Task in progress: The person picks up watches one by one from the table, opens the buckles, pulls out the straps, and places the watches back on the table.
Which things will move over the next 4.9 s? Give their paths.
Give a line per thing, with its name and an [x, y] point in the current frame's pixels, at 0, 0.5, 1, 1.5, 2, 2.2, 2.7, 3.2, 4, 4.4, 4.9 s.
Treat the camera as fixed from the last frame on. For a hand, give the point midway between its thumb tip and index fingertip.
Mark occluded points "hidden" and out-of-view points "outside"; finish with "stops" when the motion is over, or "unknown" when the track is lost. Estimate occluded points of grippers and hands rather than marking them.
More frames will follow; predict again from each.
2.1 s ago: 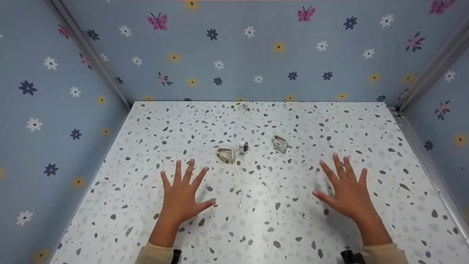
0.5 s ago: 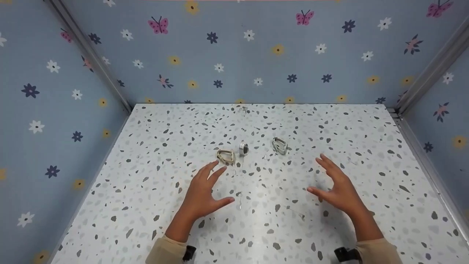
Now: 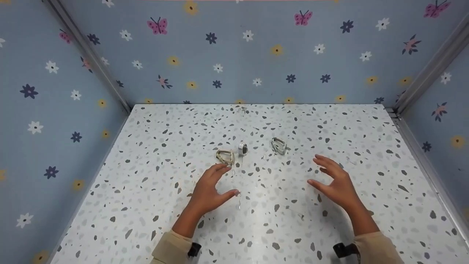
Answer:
left hand: [229, 176] [236, 173] [243, 173] [245, 172] [245, 171] [246, 170] [247, 168] [248, 166] [249, 165] [251, 166] [255, 165]
right hand: [305, 168] [304, 165] [298, 159] [290, 155] [285, 149] [284, 147] [280, 143] [277, 140] [271, 144] [273, 147] [274, 150]

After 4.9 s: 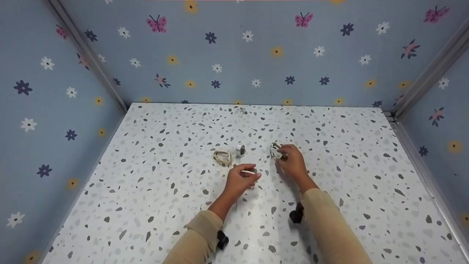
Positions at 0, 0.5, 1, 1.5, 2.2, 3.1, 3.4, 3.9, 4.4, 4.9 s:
silver watch with pale strap: [276, 151] [277, 154] [279, 158] [281, 164] [278, 174] [278, 186] [276, 186] [263, 184] stops
left hand: [253, 167] [255, 163] [258, 161] [260, 162] [263, 169] [264, 181] [263, 180] [258, 175] stops
right hand: [272, 152] [272, 155] [276, 160] [279, 164] [278, 171] [279, 179] [277, 181] [276, 177] [265, 180] [264, 179]

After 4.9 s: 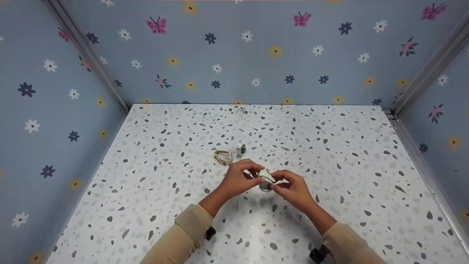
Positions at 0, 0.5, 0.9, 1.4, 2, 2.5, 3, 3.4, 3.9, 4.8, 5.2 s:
left hand: [259, 171] [260, 178] [260, 180] [263, 181] [262, 174] [262, 172] [259, 171] [259, 171] [257, 168] stops

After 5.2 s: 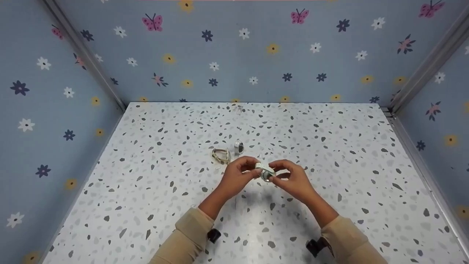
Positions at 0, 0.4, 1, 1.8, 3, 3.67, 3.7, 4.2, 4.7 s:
silver watch with pale strap: [266, 172] [266, 171] [267, 172] [268, 176] [267, 182] stops
left hand: [255, 164] [256, 164] [257, 167] [254, 172] [255, 179] [255, 178] [255, 178] [255, 178] [251, 176]
right hand: [264, 168] [263, 166] [264, 168] [265, 173] [270, 178] [266, 180] stops

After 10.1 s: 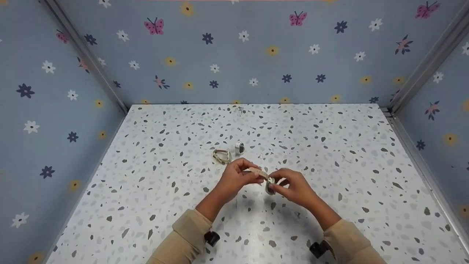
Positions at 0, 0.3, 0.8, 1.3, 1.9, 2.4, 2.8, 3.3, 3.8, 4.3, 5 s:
silver watch with pale strap: [267, 183] [268, 181] [267, 180] [266, 181] [268, 181] [267, 181] [267, 182] [267, 181] [268, 178] stops
left hand: [252, 168] [251, 168] [248, 169] [247, 169] [251, 167] [253, 168] [253, 168] [251, 167] [249, 163] stops
right hand: [263, 179] [264, 179] [263, 179] [265, 178] [264, 176] [265, 177] [265, 178] [266, 177] [270, 176] stops

